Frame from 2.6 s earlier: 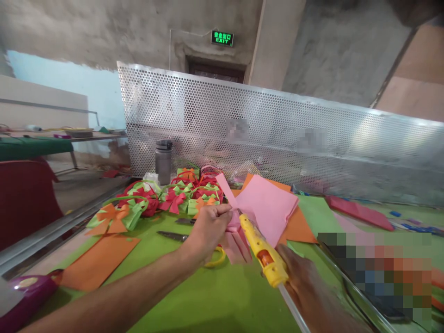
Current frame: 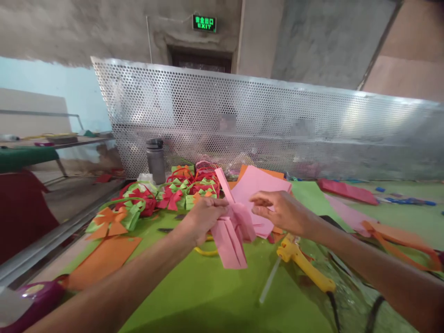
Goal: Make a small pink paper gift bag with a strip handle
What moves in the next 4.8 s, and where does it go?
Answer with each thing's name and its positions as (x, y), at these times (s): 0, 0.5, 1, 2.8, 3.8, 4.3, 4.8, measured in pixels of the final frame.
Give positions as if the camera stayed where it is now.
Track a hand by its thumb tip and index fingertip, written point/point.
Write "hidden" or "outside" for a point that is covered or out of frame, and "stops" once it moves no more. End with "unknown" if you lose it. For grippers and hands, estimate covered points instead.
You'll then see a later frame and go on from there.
pink paper gift bag with strip handle: (232, 233) (235, 241) (237, 245) (234, 249) (234, 250) (234, 248) (232, 230)
left hand: (232, 210)/(234, 207) (237, 219)/(241, 217) (238, 224)/(242, 223) (241, 227)/(241, 225) (240, 228)/(240, 225) (240, 227)/(240, 226) (237, 209)/(238, 215)
right hand: (254, 208)/(249, 204) (239, 194)/(233, 185) (231, 203)/(226, 199) (243, 214)/(231, 215) (240, 217)/(232, 215) (243, 213)/(231, 213) (237, 208)/(240, 205)

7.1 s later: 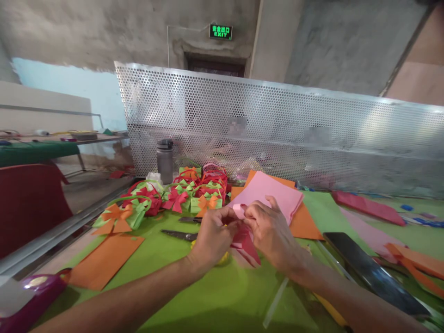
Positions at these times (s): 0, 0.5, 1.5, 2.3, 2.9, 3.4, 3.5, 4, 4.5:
pink paper gift bag with strip handle: (243, 238) (243, 239) (248, 254) (244, 256) (244, 259) (241, 258) (242, 258) (242, 259) (243, 256)
left hand: (247, 224)/(246, 225) (248, 222)/(246, 224) (245, 232)/(242, 233) (239, 232)/(235, 234) (239, 229)/(238, 228) (239, 230)/(236, 229) (240, 230)/(236, 230) (242, 232)/(236, 233) (241, 227)/(237, 229)
right hand: (251, 214)/(246, 223) (250, 214)/(244, 223) (242, 221)/(241, 229) (240, 228)/(238, 230) (244, 226)/(236, 226) (246, 235)/(235, 224) (245, 236)/(235, 225) stops

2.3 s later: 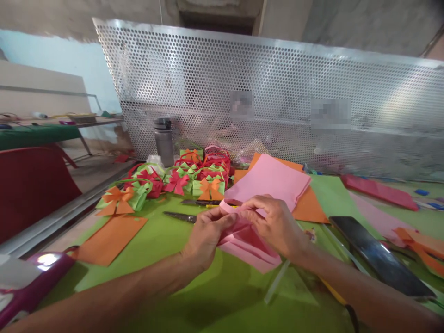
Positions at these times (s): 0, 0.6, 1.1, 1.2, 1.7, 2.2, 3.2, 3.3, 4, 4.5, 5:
pink paper gift bag with strip handle: (246, 240) (245, 243) (243, 242) (244, 243) (244, 244) (245, 240) (241, 219) (242, 220) (245, 227) (241, 225) (239, 229)
left hand: (241, 216)/(237, 218) (242, 213)/(240, 212) (241, 214)/(238, 213) (242, 214)/(238, 214) (245, 216)/(238, 218) (243, 212)/(239, 213) (229, 188)/(232, 183) (229, 189)/(231, 186) (232, 195)/(235, 193) (235, 196)/(232, 197) (239, 202)/(234, 207)
right hand: (242, 211)/(240, 214) (246, 211)/(238, 210) (248, 219)/(237, 208) (248, 220)/(237, 209) (246, 223)/(238, 210) (247, 223)/(235, 208) (255, 199)/(254, 193) (254, 200)/(251, 198) (261, 199)/(252, 203) (255, 210)/(250, 205) (251, 208)/(252, 221)

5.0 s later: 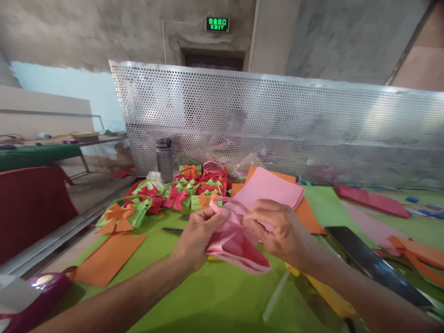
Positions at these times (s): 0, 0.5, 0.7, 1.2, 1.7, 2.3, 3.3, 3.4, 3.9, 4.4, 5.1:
pink paper gift bag with strip handle: (236, 240) (238, 248) (241, 252) (242, 255) (242, 254) (242, 253) (248, 258) (248, 258) (247, 256) (246, 254) (246, 232)
left hand: (234, 214)/(231, 219) (240, 221)/(238, 227) (243, 228)/(242, 228) (238, 220)/(241, 227) (241, 220)/(238, 231) (240, 222)/(239, 226) (240, 222)/(239, 221) (241, 224)/(239, 223) (240, 225)/(236, 226) (237, 221)/(234, 223) (232, 215)/(236, 202)
right hand: (246, 220)/(248, 232) (240, 225)/(242, 227) (242, 221)/(247, 228) (240, 218)/(246, 229) (245, 219)/(253, 232) (240, 223)/(246, 232) (243, 222)/(251, 236) (244, 222)/(252, 236) (244, 224)/(246, 238) (244, 223)/(241, 231) (254, 217)/(250, 223)

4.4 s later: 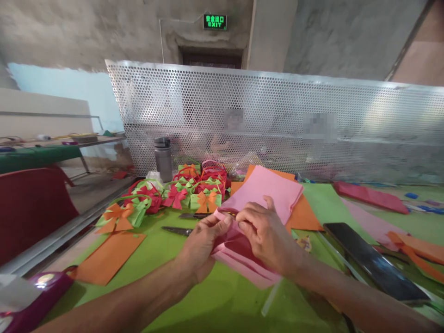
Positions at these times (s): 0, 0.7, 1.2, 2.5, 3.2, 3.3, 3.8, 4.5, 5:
pink paper gift bag with strip handle: (244, 251) (244, 230) (244, 227) (249, 229) (251, 239) (251, 239) (253, 243) (258, 242) (259, 245)
left hand: (235, 219)/(231, 221) (230, 213)/(234, 200) (237, 215)/(241, 220) (242, 218)/(246, 220) (246, 215)/(240, 218) (247, 216)/(241, 218) (254, 222)/(246, 228) (249, 210)/(245, 231) (254, 220)/(246, 234)
right hand: (242, 221)/(239, 229) (253, 214)/(249, 220) (251, 204)/(249, 204) (258, 206)/(246, 207) (261, 206)/(250, 201) (260, 207)/(251, 202) (256, 212)/(252, 211) (257, 212)/(257, 218) (256, 213)/(254, 218)

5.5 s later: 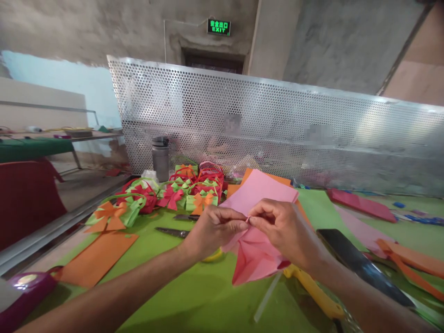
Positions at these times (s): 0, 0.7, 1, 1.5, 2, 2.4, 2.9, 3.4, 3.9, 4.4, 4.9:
pink paper gift bag with strip handle: (255, 251) (256, 252) (255, 253) (255, 253) (251, 260) (247, 261) (245, 249) (237, 247) (235, 240) (235, 238) (229, 231)
left hand: (254, 227)/(251, 232) (254, 228)/(252, 231) (252, 228)/(251, 229) (253, 230)/(248, 232) (247, 233)/(245, 235) (245, 231)/(243, 236) (240, 227)/(241, 235) (232, 228)/(238, 237) (237, 224)/(234, 234) (237, 219)/(232, 232) (221, 194)/(226, 198)
right hand: (253, 219)/(250, 224) (252, 219)/(251, 225) (251, 221)/(252, 225) (250, 222)/(252, 228) (248, 226)/(248, 231) (248, 226)/(247, 233) (249, 219)/(246, 222) (252, 225)/(246, 233) (247, 225)/(242, 230) (248, 222)/(240, 231) (252, 214)/(248, 224)

